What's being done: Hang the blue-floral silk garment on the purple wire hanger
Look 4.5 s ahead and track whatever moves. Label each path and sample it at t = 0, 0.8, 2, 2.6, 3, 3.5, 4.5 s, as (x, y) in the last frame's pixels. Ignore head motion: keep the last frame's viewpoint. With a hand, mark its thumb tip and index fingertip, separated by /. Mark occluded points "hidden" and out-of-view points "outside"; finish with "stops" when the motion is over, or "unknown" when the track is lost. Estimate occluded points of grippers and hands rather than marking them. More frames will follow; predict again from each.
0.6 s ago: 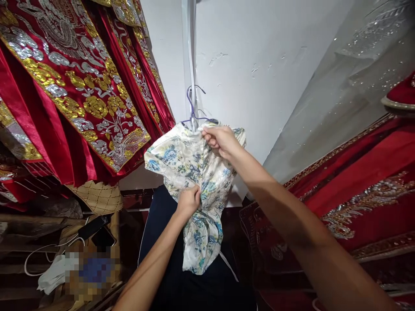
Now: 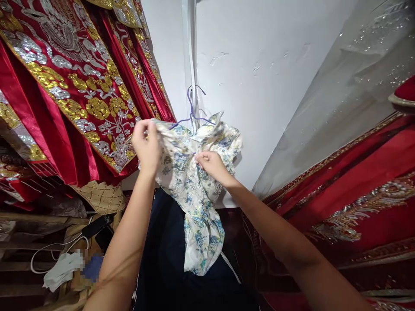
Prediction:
white blue-floral silk garment: (196, 183) (198, 208) (198, 197) (208, 194) (208, 186) (205, 187) (192, 186)
purple wire hanger: (193, 121) (193, 121) (193, 121) (200, 124) (193, 121) (189, 119) (215, 121)
left hand: (151, 124)/(155, 127) (195, 155)/(197, 143) (155, 157)/(157, 148) (168, 141)/(172, 139) (162, 132)/(160, 129) (164, 133)/(166, 129) (158, 140)/(171, 142)
right hand: (195, 154)/(198, 163) (194, 169)/(187, 165) (221, 153)/(224, 155) (243, 140)/(257, 121) unknown

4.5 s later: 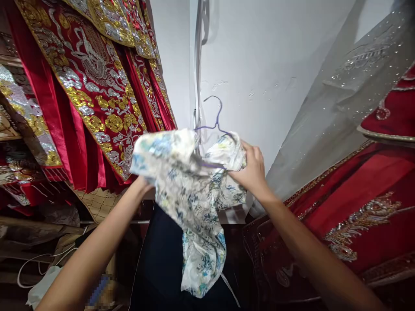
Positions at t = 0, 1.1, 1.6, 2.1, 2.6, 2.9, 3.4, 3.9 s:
purple wire hanger: (215, 138) (199, 144) stops
left hand: (164, 152)/(175, 154) (195, 211)/(188, 198) (196, 211)/(187, 200) (201, 211)/(203, 213) (207, 218)/(205, 214) (203, 220)/(202, 219) (204, 223)/(203, 225) (207, 210)/(204, 213)
right hand: (225, 166)/(238, 140) (201, 201)/(207, 213) (206, 202)/(214, 215) (201, 205)/(202, 217) (201, 191)/(204, 188) (201, 210)/(203, 205) (210, 209)/(209, 219) (206, 137)/(208, 141)

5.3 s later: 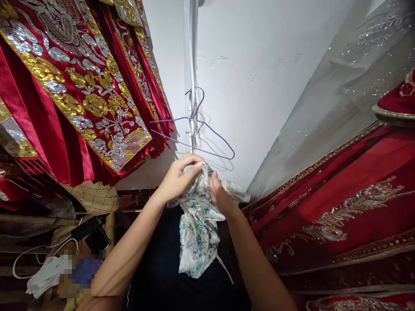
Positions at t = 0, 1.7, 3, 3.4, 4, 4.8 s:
white blue-floral silk garment: (200, 216) (202, 187) (193, 226) (177, 220) (195, 187) (194, 188)
purple wire hanger: (193, 131) (193, 131) (174, 153) (176, 154) (194, 114) (191, 127)
left hand: (200, 163)/(202, 165) (160, 132)/(168, 128) (185, 140)/(174, 155) (187, 121)/(170, 146) (161, 132)/(159, 113) (182, 155)/(179, 159)

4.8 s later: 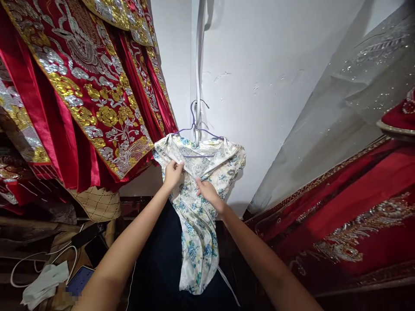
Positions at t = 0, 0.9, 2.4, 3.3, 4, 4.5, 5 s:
white blue-floral silk garment: (198, 197) (200, 195) (200, 196) (201, 196) (196, 193) (206, 209) (201, 232)
left hand: (186, 163)/(183, 168) (198, 203)/(198, 206) (199, 215)/(198, 223) (204, 140)/(204, 141) (169, 130)/(170, 134) unknown
right hand: (196, 179)/(197, 191) (199, 199)/(197, 207) (205, 215)/(205, 220) (210, 142)/(212, 147) (201, 156)/(204, 167) (215, 187)/(218, 200) (205, 192)/(196, 187)

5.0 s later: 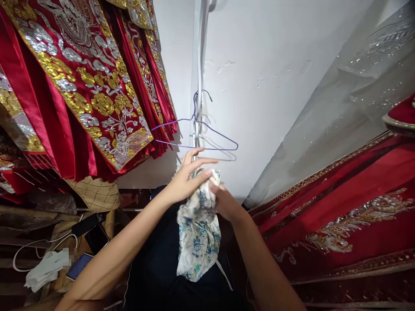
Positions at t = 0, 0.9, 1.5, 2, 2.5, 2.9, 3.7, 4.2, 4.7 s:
white blue-floral silk garment: (198, 223) (195, 201) (210, 188) (204, 186) (209, 187) (181, 216) (194, 186) (189, 189) (192, 184)
purple wire hanger: (195, 131) (195, 131) (199, 127) (196, 124) (184, 119) (173, 136) (201, 122) stops
left hand: (210, 172)/(216, 165) (167, 155)/(170, 154) (163, 136)/(161, 137) (155, 138)/(160, 135) (176, 132)/(174, 136) (181, 133)/(182, 141) (174, 168)/(175, 165) (183, 190)/(175, 183) (184, 193)/(182, 185)
right hand: (204, 184)/(194, 179) (222, 161)/(223, 164) (253, 145)/(251, 150) unknown

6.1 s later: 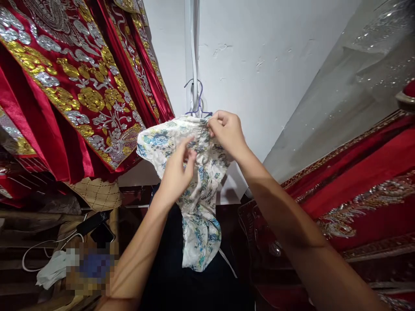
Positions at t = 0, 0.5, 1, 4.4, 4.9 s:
white blue-floral silk garment: (196, 180) (198, 178) (211, 195) (218, 183) (189, 203)
purple wire hanger: (198, 112) (198, 112) (198, 112) (197, 107) (174, 143)
left hand: (198, 156)/(197, 138) (156, 111)/(158, 114) (175, 164)/(171, 166) (188, 102)/(186, 110) (180, 124)/(178, 127)
right hand: (210, 120)/(211, 126) (201, 149)/(206, 153) (207, 169)/(212, 177) (265, 147)/(249, 142) (214, 141)/(211, 138)

